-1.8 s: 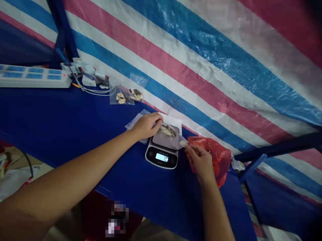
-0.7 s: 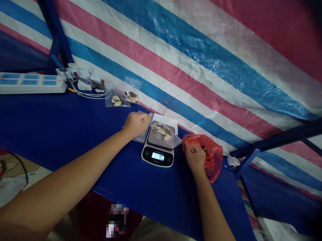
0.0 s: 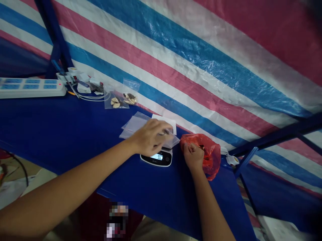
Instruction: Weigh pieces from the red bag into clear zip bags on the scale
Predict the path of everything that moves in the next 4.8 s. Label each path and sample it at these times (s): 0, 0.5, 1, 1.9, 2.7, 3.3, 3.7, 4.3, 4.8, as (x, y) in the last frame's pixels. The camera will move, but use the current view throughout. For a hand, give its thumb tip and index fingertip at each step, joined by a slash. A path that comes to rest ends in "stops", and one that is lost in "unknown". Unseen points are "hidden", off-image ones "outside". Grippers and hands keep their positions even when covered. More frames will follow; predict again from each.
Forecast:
clear zip bag of pale slices: (169, 138) (159, 129) (163, 134) (163, 134) (160, 127) (133, 96) stops
clear zip bag: hidden hidden hidden hidden hidden hidden (137, 128) (163, 129) (178, 130)
left hand: (162, 142)/(173, 139) (170, 119)/(171, 121) (153, 117)/(150, 115) (159, 120)/(149, 101) (158, 113)/(160, 110) (135, 87)/(136, 81) (132, 131)/(133, 130) (168, 126)/(166, 128) (175, 137)/(181, 137)
right hand: (187, 143)/(192, 154) (189, 143)/(194, 154) (189, 144)/(195, 154) (188, 144)/(194, 154) (188, 143)/(194, 154) (188, 143)/(193, 154) (188, 144)/(194, 155) (185, 145)/(183, 143) (182, 144)/(178, 139)

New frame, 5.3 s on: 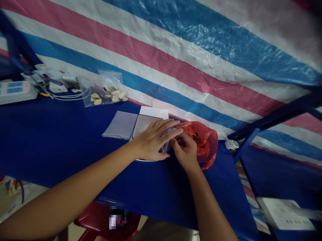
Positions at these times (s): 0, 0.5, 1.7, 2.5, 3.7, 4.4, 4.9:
clear zip bag: (169, 139) (150, 137) (143, 129) stops
red plastic bag: (201, 142) (201, 142) (193, 143) (192, 141) hidden (191, 143) (186, 148)
left hand: (169, 152)/(184, 131) (166, 149)/(178, 129) (163, 138)/(171, 129) (164, 140)/(171, 131) stops
right hand: (172, 138)/(171, 137) (166, 143)/(166, 139) (200, 138)/(194, 133) (184, 138)/(189, 129) unknown

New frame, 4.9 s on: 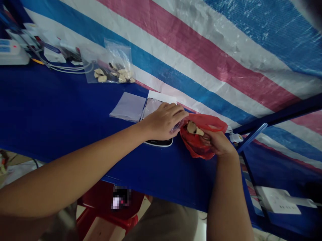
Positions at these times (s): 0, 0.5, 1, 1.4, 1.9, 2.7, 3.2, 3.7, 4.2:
clear zip bag: (156, 110) (156, 110) (155, 110) (155, 110) (155, 109) (155, 110) (156, 110) (156, 111) (158, 94)
handful of pale dried slices: (195, 129) (183, 129) (189, 133) (193, 136) (193, 140) (190, 129) hidden hidden hidden
left hand: (179, 127)/(188, 118) (177, 130)/(191, 115) (178, 127)/(190, 117) (176, 127)/(189, 116) (177, 127)/(187, 115) (174, 126)/(185, 117) (177, 129)/(191, 119) (178, 129)/(192, 119) (172, 83)/(174, 58)
right hand: (199, 126)/(203, 135) (185, 126)/(186, 133) (181, 125)/(178, 130) (191, 127)/(183, 122) (183, 127)/(182, 122) (182, 130)/(182, 126) (174, 131)/(176, 128) (174, 127)/(176, 129) (202, 117)/(202, 125)

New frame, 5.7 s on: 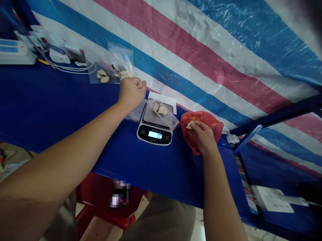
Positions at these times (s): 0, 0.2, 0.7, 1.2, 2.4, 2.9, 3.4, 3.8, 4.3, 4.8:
clear zip bag: (163, 112) (163, 112) (163, 112) (163, 112) (163, 112) (163, 112) (163, 112) (161, 109) (157, 93) (124, 74)
pale dried slice: (190, 125) (187, 127) (178, 131) (163, 117) (163, 117) (163, 117) (163, 117) hidden hidden hidden
left hand: (146, 83)/(134, 91) (146, 83)/(136, 91) (152, 92)/(147, 92) (153, 90)/(145, 92) (141, 71)/(134, 83) (135, 75)/(131, 87) (165, 98)/(166, 78) (175, 124)/(179, 127) (157, 79)/(153, 80) (130, 51)/(122, 46)
right hand: (189, 123)/(191, 123) (188, 124)/(190, 125) (177, 126)/(184, 129) (191, 123)/(191, 125) (188, 122)/(197, 132) (191, 121)/(199, 132) (190, 122)/(189, 126) (187, 122)/(188, 125) (187, 123)/(187, 126) (185, 123)/(185, 126)

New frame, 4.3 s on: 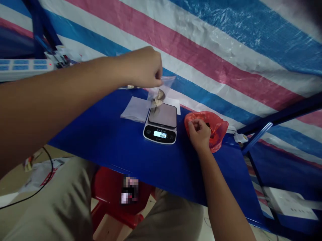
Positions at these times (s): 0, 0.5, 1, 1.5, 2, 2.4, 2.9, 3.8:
clear zip bag: (160, 94) (131, 80) (131, 83) (118, 80) stops
clear zip bag: hidden hidden hidden hidden hidden (143, 109) (180, 120) (165, 116)
left hand: (159, 82)/(156, 83) (135, 59)/(128, 55) (132, 81)/(119, 76) (120, 74)/(110, 77) (134, 102)/(132, 94) (142, 108)/(144, 109) (180, 119)/(185, 119) (178, 129)/(191, 115)

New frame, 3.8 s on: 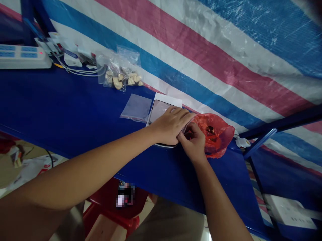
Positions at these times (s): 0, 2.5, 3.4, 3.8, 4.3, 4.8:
clear zip bag: (169, 117) (159, 110) (164, 112) (163, 112) (164, 113) (163, 116)
handful of pale dried slices: hidden hidden (194, 138) (189, 144) (194, 136) (192, 133)
right hand: (178, 132)/(181, 130) (208, 122)/(209, 122) (190, 139)/(192, 137) (182, 132)/(180, 130) (196, 117)/(195, 124) (196, 116)/(192, 124)

